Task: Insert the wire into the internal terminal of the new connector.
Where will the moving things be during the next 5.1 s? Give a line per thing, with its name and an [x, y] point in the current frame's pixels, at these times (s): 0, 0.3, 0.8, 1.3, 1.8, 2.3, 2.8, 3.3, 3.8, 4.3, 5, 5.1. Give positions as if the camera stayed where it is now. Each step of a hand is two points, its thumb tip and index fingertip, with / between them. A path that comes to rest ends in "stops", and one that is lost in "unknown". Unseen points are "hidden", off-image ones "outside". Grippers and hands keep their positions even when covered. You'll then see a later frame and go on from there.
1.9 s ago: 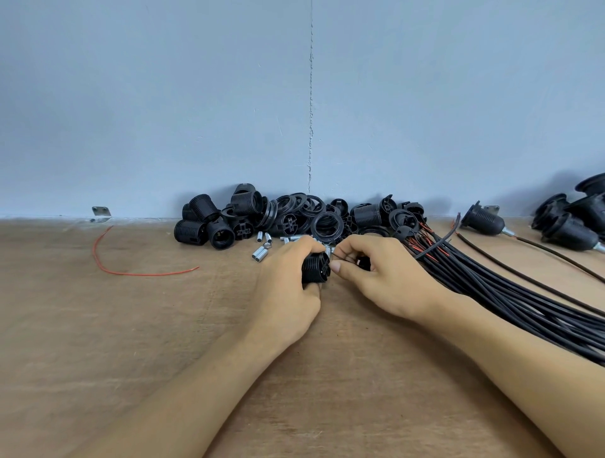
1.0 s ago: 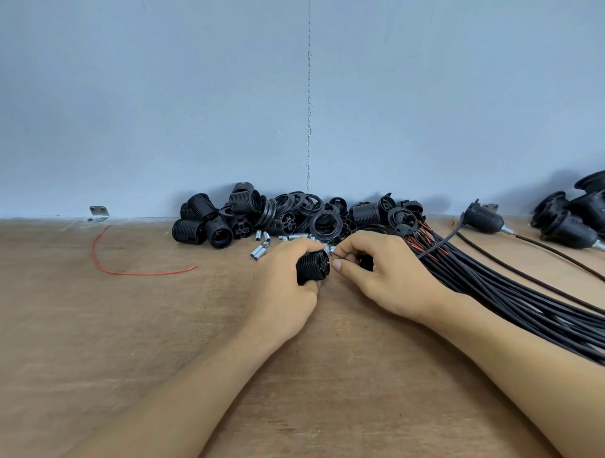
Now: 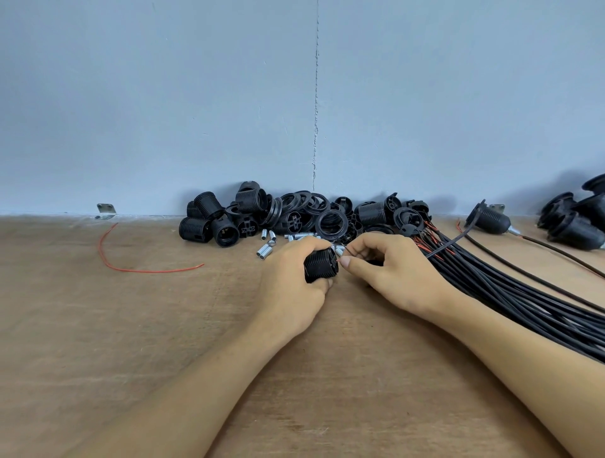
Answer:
black socket cap with cable: [372, 257] [371, 260] [373, 260] [370, 260] [368, 262] [368, 265] [367, 272] [367, 269] [371, 259] [366, 264] [369, 260] [370, 261]
left hand: [328, 278]/[334, 251] [328, 283]/[338, 253] [325, 279]/[332, 253] [321, 278]/[324, 242] [321, 280]/[326, 245] [312, 278]/[324, 245] [314, 280]/[327, 248] [319, 281]/[329, 249] [321, 277]/[327, 250] [321, 280]/[329, 253] [326, 276]/[330, 251] [329, 279]/[334, 254]
right hand: [342, 260]/[342, 263] [340, 260]/[342, 269] [340, 258]/[339, 259] [336, 261]/[333, 255] [337, 263]/[334, 264] stops

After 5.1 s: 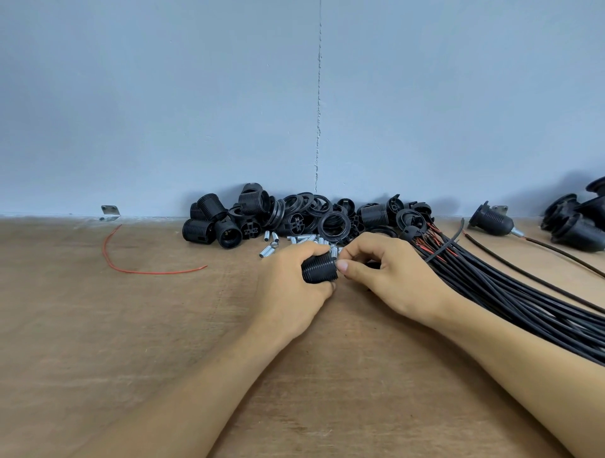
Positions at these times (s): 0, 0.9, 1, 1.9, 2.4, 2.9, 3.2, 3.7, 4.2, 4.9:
black threaded socket body: [320, 268] [309, 261] [311, 255] [329, 257] [329, 257] [324, 258] [331, 259] [330, 259] [325, 257] [324, 255]
black socket cap with cable: [373, 263] [376, 265] [375, 259] [354, 268] [354, 267] [347, 266] [353, 262] [353, 259] [351, 251] [350, 250]
left hand: [332, 281]/[337, 256] [328, 271]/[316, 243] [331, 268]/[313, 242] [338, 267]/[328, 238] [339, 268]/[331, 236] [360, 276]/[334, 243] [330, 249]/[329, 240] [328, 233]/[325, 258] [324, 231]/[325, 257] [321, 230]/[322, 252]
right hand: [338, 264]/[340, 267] [358, 280]/[349, 253] [358, 280]/[353, 252] [353, 255]/[349, 262] [354, 247]/[353, 267] [341, 243]/[355, 274] [347, 238]/[361, 277] [347, 249]/[346, 256] [349, 265]/[342, 253] [350, 261]/[345, 253]

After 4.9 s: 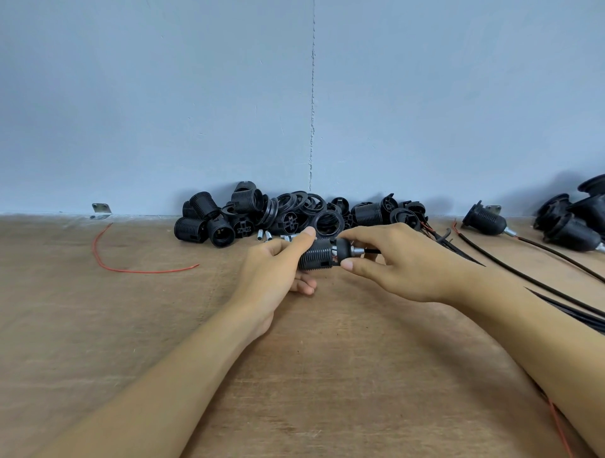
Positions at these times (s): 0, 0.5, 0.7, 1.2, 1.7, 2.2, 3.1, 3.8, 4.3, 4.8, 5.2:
black threaded socket body: [317, 254] [319, 260] [317, 256] [313, 255] [314, 255] [315, 256] [310, 259] [315, 263] [316, 252] [321, 244] [324, 268]
black socket cap with cable: [342, 249] [343, 259] [343, 255] [344, 256] [342, 252] [342, 256] [332, 268] [332, 273] [335, 265] [343, 255] [339, 279]
left hand: [313, 228]/[315, 251] [322, 234]/[315, 255] [317, 229]/[314, 253] [312, 224]/[306, 250] [308, 232]/[309, 247] [313, 231]/[312, 252] [344, 269]/[320, 264] [344, 280]/[330, 259] [354, 269]/[328, 243] [347, 273]/[336, 231] [351, 280]/[334, 242]
right hand: [342, 260]/[337, 251] [336, 277]/[337, 250] [336, 273]/[337, 244] [337, 274]/[338, 244] [336, 262]/[332, 253] [335, 266]/[332, 259] [318, 287]/[307, 248] [318, 294]/[305, 244] [328, 276]/[315, 227] [334, 248]/[319, 231] [331, 255]/[321, 267]

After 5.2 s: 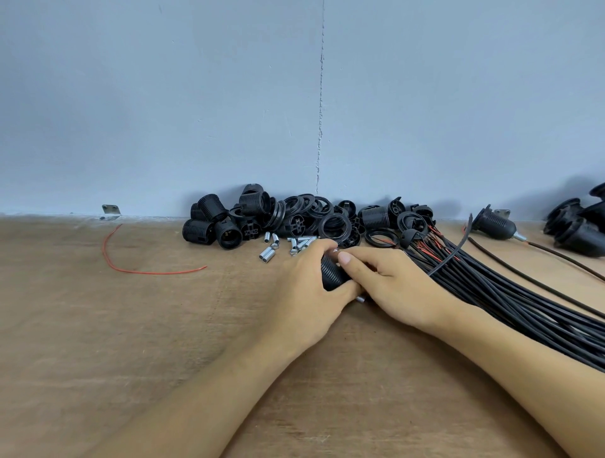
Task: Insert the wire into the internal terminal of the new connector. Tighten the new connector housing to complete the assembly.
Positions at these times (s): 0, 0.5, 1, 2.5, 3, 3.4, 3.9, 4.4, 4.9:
black threaded socket body: [332, 272] [341, 256] [335, 261] [361, 288] [361, 288] [361, 288] [361, 288] [365, 297] [358, 276]
black socket cap with cable: [348, 283] [358, 273] [355, 274] [381, 287] [381, 287] [381, 287] [381, 287] [389, 292] [381, 275]
black plastic shade ring: [335, 228] [335, 228] [335, 228] [335, 228] [328, 229] [340, 197] [342, 258] [333, 273] [322, 275]
left hand: [359, 284]/[342, 245] [374, 289]/[349, 246] [373, 287]/[350, 257] [382, 305]/[341, 284] [388, 304]/[343, 284] [388, 305]/[346, 273] [340, 261]/[340, 241] [333, 255]/[333, 242] [328, 254]/[342, 248]
right hand: [339, 259]/[328, 271] [351, 236]/[337, 264] [338, 247]/[325, 256] [362, 232]/[361, 253] [338, 213]/[348, 235] [357, 200]/[343, 200] [359, 260]/[349, 273] [363, 300]/[346, 253] [357, 290]/[353, 259]

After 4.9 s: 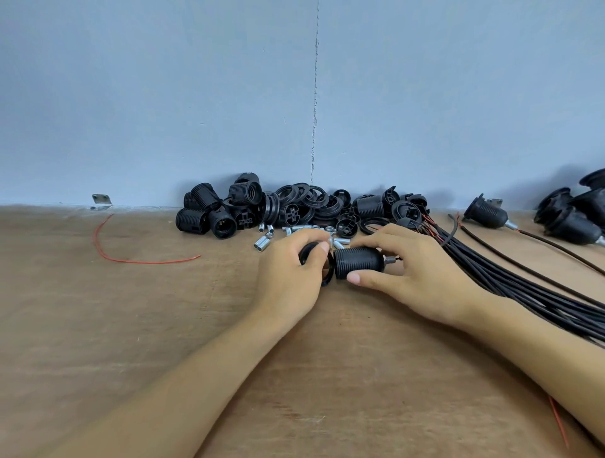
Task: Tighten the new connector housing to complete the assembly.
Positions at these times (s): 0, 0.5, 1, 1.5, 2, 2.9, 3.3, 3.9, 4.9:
black threaded socket body: [353, 263] [354, 258] [358, 248] [361, 238] [364, 236] [361, 238] [360, 242] stops
black socket cap with cable: [376, 261] [380, 257] [381, 253] [386, 244] [390, 242] [388, 244] [386, 246] [388, 247] [391, 244]
black plastic shade ring: [318, 263] [332, 261] [338, 240] [346, 232] [347, 234] [344, 233] [341, 236] [347, 236] [346, 239]
left hand: [323, 242]/[337, 236] [330, 239]/[341, 233] [335, 247]/[342, 214] [344, 256]/[356, 220] [333, 261]/[349, 254] [341, 253]/[346, 222] [342, 242]/[341, 252] [346, 262]/[340, 269] [343, 248]/[346, 236]
right hand: [352, 276]/[348, 247] [351, 277]/[350, 239] [350, 259]/[352, 243] [362, 235]/[361, 238] [363, 237]/[363, 234] [357, 248]/[360, 230] [356, 256]/[358, 231] [375, 226]/[367, 248] [369, 236]/[359, 235]

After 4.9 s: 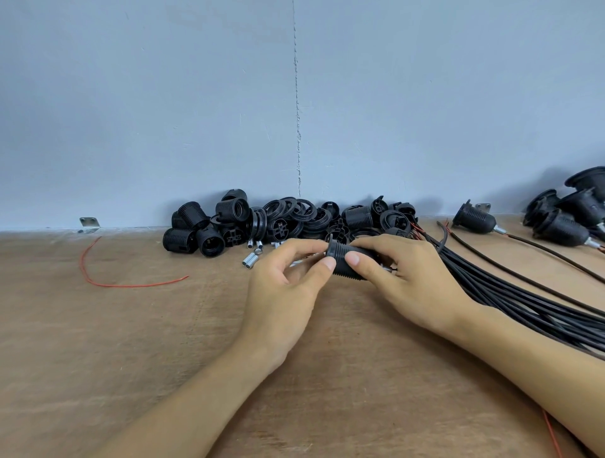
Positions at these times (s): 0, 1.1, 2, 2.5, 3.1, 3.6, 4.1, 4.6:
black threaded socket body: [346, 260] [344, 261] [355, 251] [342, 262] [346, 259] [350, 253] [357, 245] [343, 255]
black socket cap with cable: [372, 261] [370, 263] [382, 253] [368, 262] [371, 261] [375, 254] [381, 247] [367, 254]
black plastic shade ring: [330, 255] [328, 260] [340, 245] [327, 261] [330, 258] [334, 252] [342, 246] [327, 259]
left hand: [329, 264]/[331, 251] [327, 253]/[325, 279] [340, 267]/[343, 236] [312, 228]/[350, 247] [306, 226]/[346, 240] [305, 226]/[343, 246] [301, 226]/[346, 257] [299, 228]/[344, 250]
right hand: [354, 251]/[345, 249] [351, 259]/[345, 248] [362, 238]/[354, 242] [348, 262]/[343, 251] [348, 265]/[347, 242] [351, 256]/[350, 239] [358, 252]/[358, 230] [345, 264]/[346, 233]

